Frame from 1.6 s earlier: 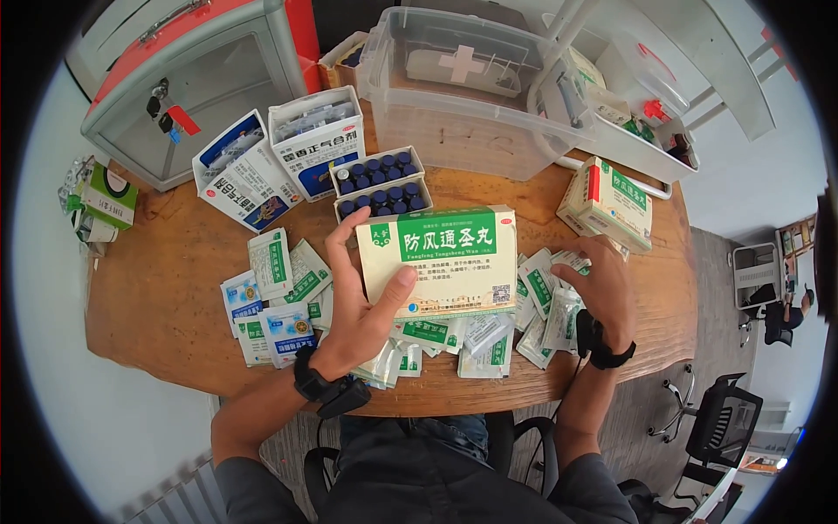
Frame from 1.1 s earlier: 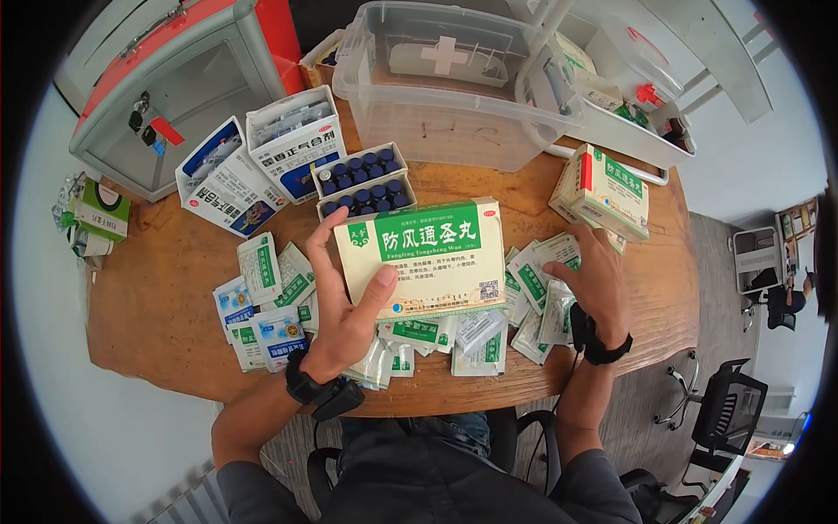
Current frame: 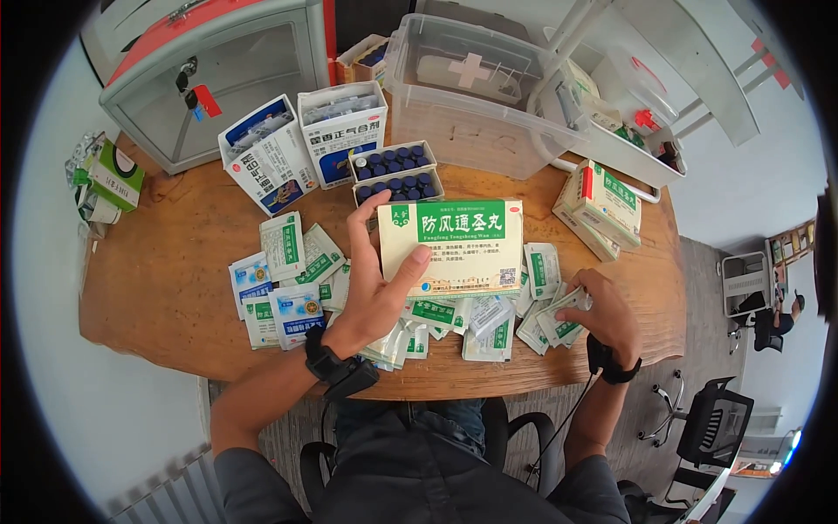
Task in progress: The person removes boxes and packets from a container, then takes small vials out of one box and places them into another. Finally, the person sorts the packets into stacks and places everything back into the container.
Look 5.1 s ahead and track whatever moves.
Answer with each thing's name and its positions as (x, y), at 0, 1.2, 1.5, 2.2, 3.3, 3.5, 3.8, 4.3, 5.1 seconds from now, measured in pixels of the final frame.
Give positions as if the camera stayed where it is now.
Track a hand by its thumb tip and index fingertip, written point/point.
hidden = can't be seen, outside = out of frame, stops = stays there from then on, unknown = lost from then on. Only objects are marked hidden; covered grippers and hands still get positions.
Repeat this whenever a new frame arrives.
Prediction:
cream and green medicine box: (450, 248) (451, 247) (448, 245) (456, 253) (460, 252) (458, 248) (456, 248) (463, 252) (466, 255)
bunch of green and white sachets: (564, 318) (565, 218) (539, 232) (544, 248) (546, 244) (546, 240) (539, 244) (542, 244) hidden
left hand: (424, 249)/(393, 193) (427, 249)/(391, 192) (422, 248)/(389, 193) (423, 250)/(387, 190) (428, 251)/(401, 194) (425, 250)/(399, 195) (423, 248)/(395, 194) (430, 252)/(403, 197) (435, 262)/(401, 199)
right hand: (563, 318)/(574, 292) (574, 206)/(579, 192) (539, 221)/(536, 199) (545, 234)/(542, 213) (537, 238)/(537, 215) (536, 234)/(537, 212) (525, 247)/(527, 216) (526, 256)/(526, 221) (520, 254)/(507, 233)

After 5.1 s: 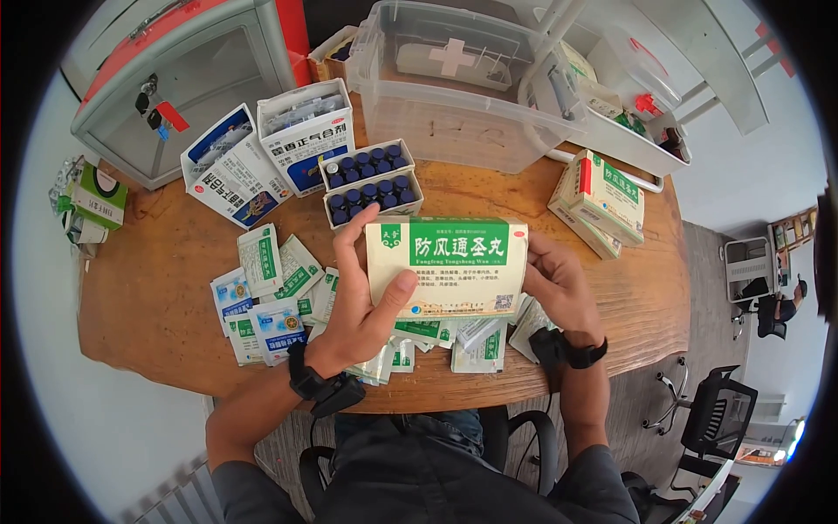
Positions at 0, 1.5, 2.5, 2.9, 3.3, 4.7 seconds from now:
cream and green medicine box: (446, 269) (447, 269) (443, 270) (443, 272) (435, 266) (430, 260)
left hand: (412, 278)/(374, 209) (415, 278)/(371, 203) (423, 282)/(370, 204) (424, 282)/(370, 199) (415, 275)/(369, 200) (406, 268)/(358, 199)
right hand: (509, 263)/(495, 239) (501, 275)/(494, 230) (486, 287)/(491, 238) (485, 290)/(488, 236) (519, 278)/(519, 232) (535, 253)/(533, 229)

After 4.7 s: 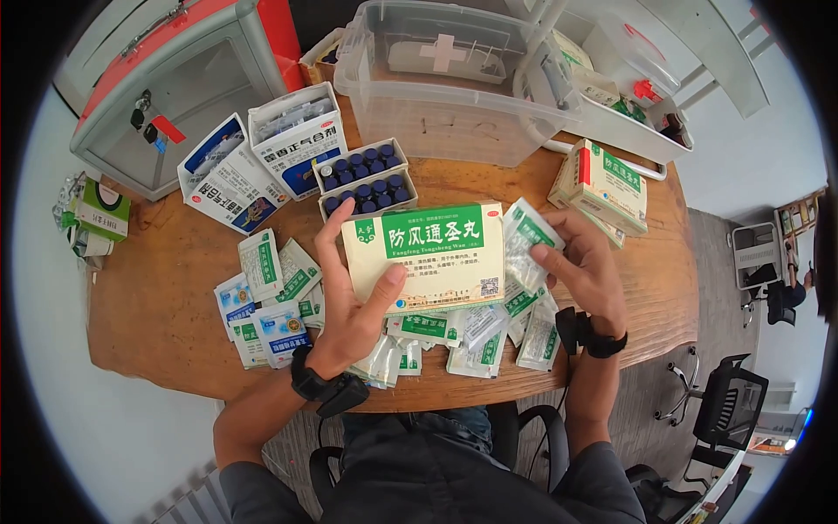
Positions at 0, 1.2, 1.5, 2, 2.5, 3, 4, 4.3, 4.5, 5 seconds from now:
cream and green medicine box: (424, 258) (438, 269) (440, 269) (446, 274) (452, 276) (448, 278) (430, 272) (428, 267) stops
bunch of green and white sachets: (540, 335) (540, 335) (540, 335) (540, 335) (540, 335) (540, 335) (513, 363) (537, 316) (550, 279) (539, 256)
green and white sachet: hidden hidden hidden hidden hidden hidden (522, 286) (525, 242) (520, 216) (484, 198)
left hand: (400, 267)/(350, 200) (415, 284)/(365, 212) (421, 286)/(375, 215) (425, 296)/(377, 217) (433, 304)/(392, 227) (434, 301)/(384, 212) (422, 285)/(369, 207) (419, 280)/(363, 205) stops
right hand: (532, 247)/(530, 223) (501, 272)/(498, 255) (498, 265)/(499, 253) (505, 270)/(494, 247) (498, 266)/(494, 243) (502, 271)/(490, 244) (519, 332)/(529, 251) (538, 279)/(558, 217) (547, 251)/(560, 225) (537, 234)/(535, 227)

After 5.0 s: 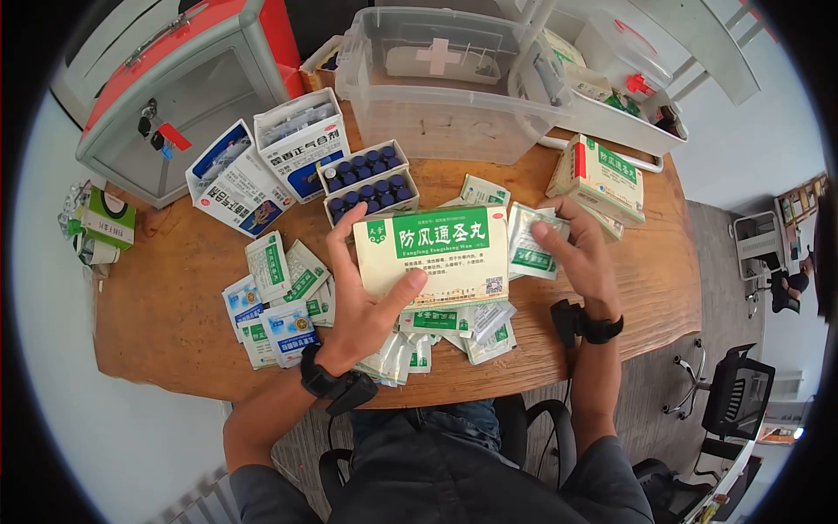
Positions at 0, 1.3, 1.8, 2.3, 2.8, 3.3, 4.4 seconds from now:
cream and green medicine box: (432, 257) (435, 257) (434, 253) (440, 256) (444, 265) (442, 263) (450, 268)
bunch of green and white sachets: (534, 241) (523, 261) (524, 241) (525, 242) (527, 260) (523, 255) hidden
left hand: (420, 272)/(363, 204) (423, 276)/(365, 206) (418, 272)/(364, 205) (428, 283)/(372, 213) (414, 274)/(376, 210) (414, 273)/(375, 210) (424, 282)/(385, 215)
right hand: (535, 226)/(533, 220) (501, 259)/(508, 252) (508, 239)/(517, 238) (503, 245)/(514, 248) (503, 271)/(496, 253) (511, 262)/(494, 241) (505, 274)/(489, 259)

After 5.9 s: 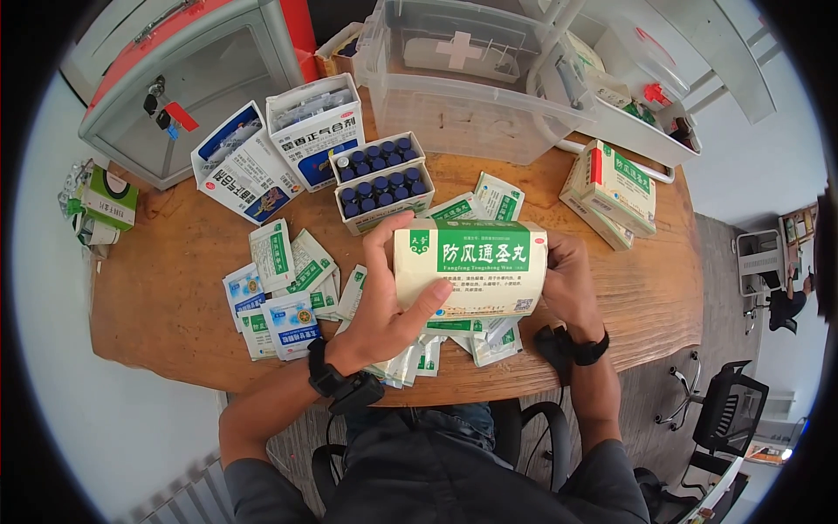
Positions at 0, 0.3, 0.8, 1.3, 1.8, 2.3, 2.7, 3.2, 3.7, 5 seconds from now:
cream and green medicine box: (470, 269) (465, 267) (462, 266) (464, 266) (457, 261) (460, 261) (449, 263) (451, 260) (585, 221) (551, 176)
left hand: (445, 287)/(409, 215) (438, 280)/(399, 207) (435, 277)/(395, 205) (435, 277)/(396, 209) (426, 273)/(385, 207) (437, 290)/(385, 213) (436, 285)/(376, 213) (434, 282)/(373, 203) (476, 296)/(466, 231) (484, 308)/(488, 270)
right hand: (509, 261)/(503, 233) (527, 245)/(522, 238) (516, 254)/(526, 252) (503, 272)/(506, 246) (534, 243)/(529, 224) (497, 267)/(528, 193) (484, 265)/(516, 196) (481, 278)/(508, 199) (615, 229)/(623, 195) (564, 189)/(570, 152)

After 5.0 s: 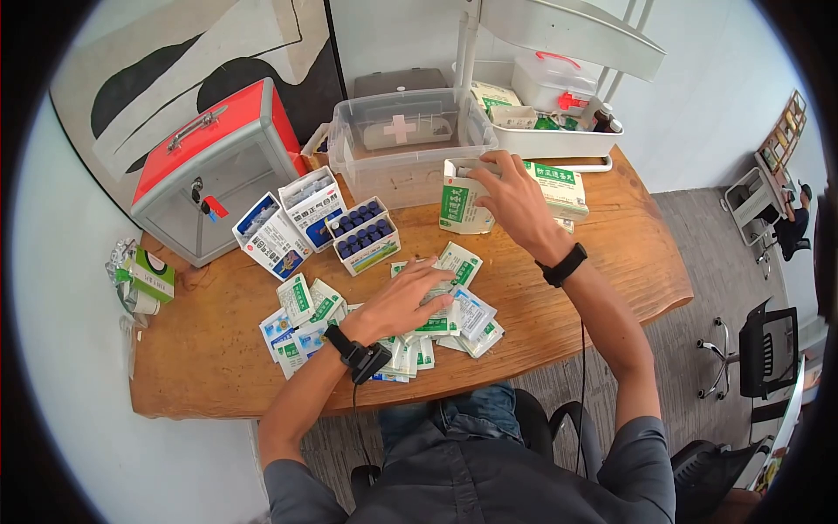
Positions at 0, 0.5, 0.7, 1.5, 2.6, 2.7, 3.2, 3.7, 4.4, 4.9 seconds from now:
cream and green medicine box with red tape: (557, 186) (557, 186) (557, 186) (557, 186) (435, 255) (410, 250) (385, 271) (365, 263) (357, 255) (357, 253)
green and white sachet: (458, 265) (458, 265) (458, 265) (458, 265) hidden hidden (463, 262) (456, 254) (432, 266) hidden
left hand: (449, 301)/(450, 276) (449, 295)/(450, 273) (448, 297)/(452, 272) (440, 299)/(444, 273) (404, 264)/(396, 234) (383, 250)/(360, 218) (353, 261)/(327, 226) (331, 259)/(312, 227) (319, 259)/(305, 235) (319, 258)/(305, 236)
right hand: (482, 202)/(474, 175) (490, 195)/(485, 168) (490, 193)/(487, 168) (548, 175)/(554, 155) (472, 242)/(474, 221) (450, 239)/(457, 219) (457, 272)/(457, 240) (457, 251)/(469, 237) (422, 281)/(419, 247) (421, 282)/(419, 258)

